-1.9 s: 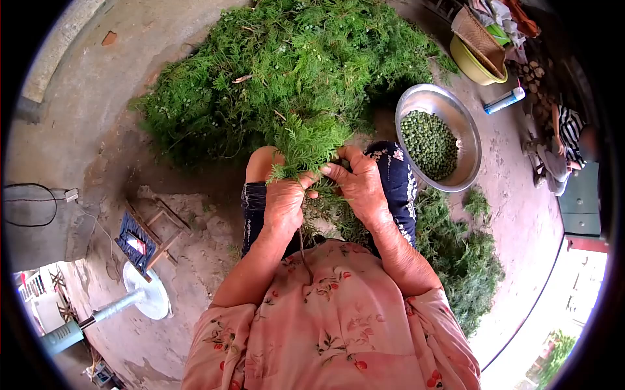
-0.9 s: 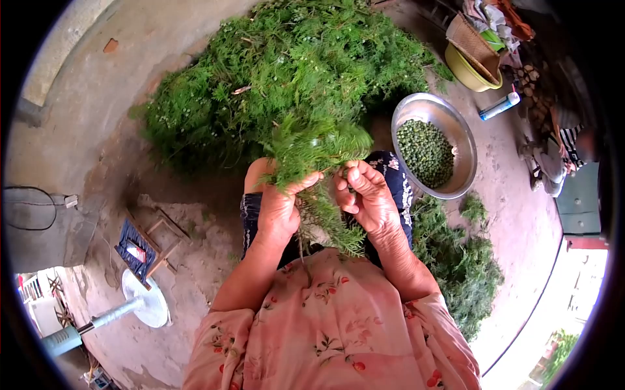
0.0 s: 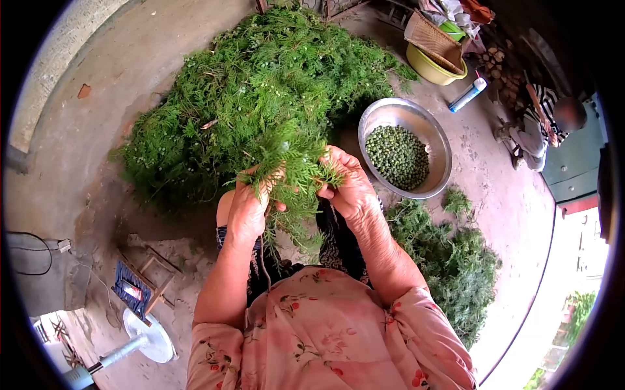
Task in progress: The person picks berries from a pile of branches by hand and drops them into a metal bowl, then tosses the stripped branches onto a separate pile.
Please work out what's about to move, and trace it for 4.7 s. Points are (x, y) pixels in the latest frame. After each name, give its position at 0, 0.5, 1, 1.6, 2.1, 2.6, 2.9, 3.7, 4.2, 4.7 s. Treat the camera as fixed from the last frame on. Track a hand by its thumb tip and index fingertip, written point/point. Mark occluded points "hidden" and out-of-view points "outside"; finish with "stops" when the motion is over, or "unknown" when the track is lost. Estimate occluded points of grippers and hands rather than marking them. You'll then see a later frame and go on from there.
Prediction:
green cypress branch with berries: (291, 177) (282, 186) (299, 212) (298, 220) (295, 223) (300, 226) (294, 234) (294, 237) (294, 238) (288, 241)
left hand: (275, 170)/(281, 165) (263, 180)/(255, 169) (294, 208)/(295, 207) (300, 206)/(300, 197) (286, 212)/(285, 207) (291, 212)/(288, 205) (295, 213)/(293, 206) (298, 216)/(298, 214) (296, 215)/(299, 206) (291, 216)/(288, 219)
right hand: (325, 152)/(319, 158) (319, 171)/(311, 161) (312, 182)/(306, 173) (311, 187)/(308, 176) (409, 157)/(405, 154) (424, 143)/(417, 142) (299, 209)/(303, 189) (294, 212)/(297, 195) (312, 191)/(303, 200) (295, 219)/(295, 202)

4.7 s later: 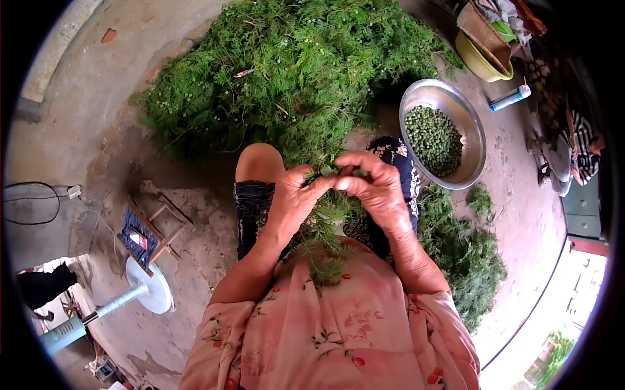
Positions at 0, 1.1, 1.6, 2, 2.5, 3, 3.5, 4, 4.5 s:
green cypress branch with berries: (324, 207) (326, 209) (308, 154) (293, 140) (314, 134) (307, 136) (311, 141) (308, 139) (332, 140)
left hand: (332, 180)/(326, 183) (329, 186)/(316, 187) (280, 134)/(277, 127) (253, 119)/(254, 115) (277, 121)/(276, 116) (260, 119)/(252, 113) (280, 121)/(278, 116) (301, 134)/(296, 128) (337, 166)/(333, 159)
right hand: (338, 183)/(340, 164) (394, 143)/(392, 146) (487, 133)/(484, 127) (498, 139)/(503, 139) (362, 198)/(360, 172) (382, 173)/(370, 179) (362, 192)/(358, 178) (352, 213)/(353, 192) (342, 165)/(347, 149)

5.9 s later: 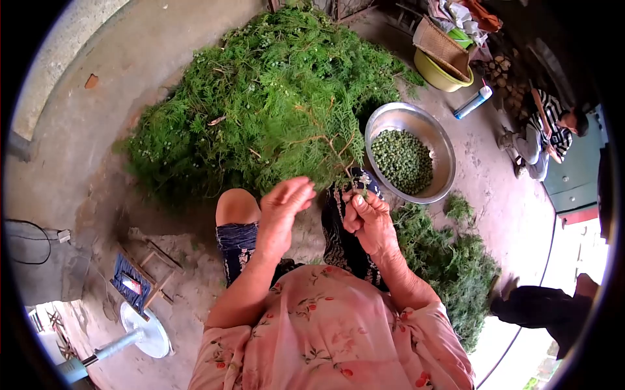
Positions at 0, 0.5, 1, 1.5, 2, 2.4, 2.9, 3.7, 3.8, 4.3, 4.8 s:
green cypress branch with berries: (314, 138) (304, 156) (477, 223) hidden hidden hidden hidden hidden hidden hidden hidden
left hand: (304, 187)/(308, 181) (297, 169)/(291, 164) (276, 157)/(278, 144) (269, 154)/(272, 144) (242, 154)/(246, 144) (236, 132)/(241, 125) (233, 102)/(239, 100) stops
right hand: (360, 197)/(348, 198) (360, 217)/(350, 222) (471, 247)/(465, 250) (428, 249)/(430, 250) (396, 221)/(410, 198) (360, 217)/(372, 188) (359, 196)/(369, 173) (354, 190)/(363, 170) (353, 191)/(362, 170) unknown

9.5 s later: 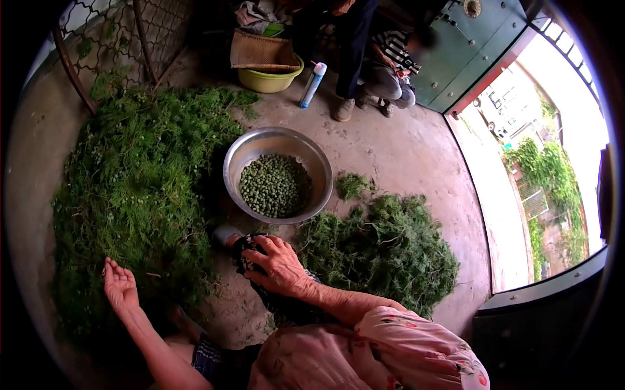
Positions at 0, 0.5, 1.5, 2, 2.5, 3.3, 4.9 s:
right hand: (252, 275)/(247, 253) (249, 277)/(243, 255) (254, 273)/(249, 252) (252, 270)/(250, 248) (253, 266)/(255, 239) stops

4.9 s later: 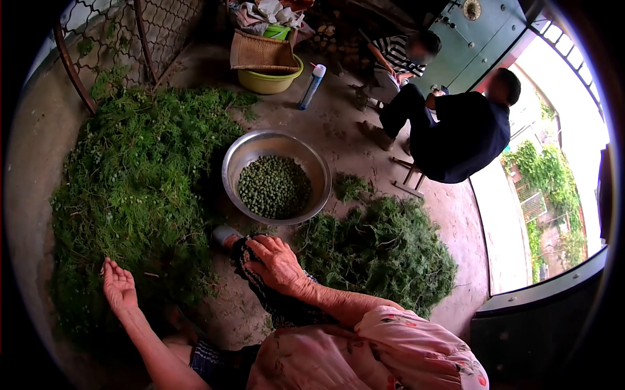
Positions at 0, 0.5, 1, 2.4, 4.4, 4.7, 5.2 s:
left hand: (104, 263)/(106, 258) (105, 263)/(106, 258) (105, 262)/(107, 257) (107, 261)/(108, 255) (109, 260)/(110, 254) (110, 259)/(111, 252) (113, 251)/(114, 245)
right hand: (252, 266)/(251, 240) (252, 265)/(252, 240) (252, 265)/(252, 240) (251, 265)/(252, 242) (252, 265)/(251, 242) (252, 265)/(251, 242) (196, 264)/(193, 248)

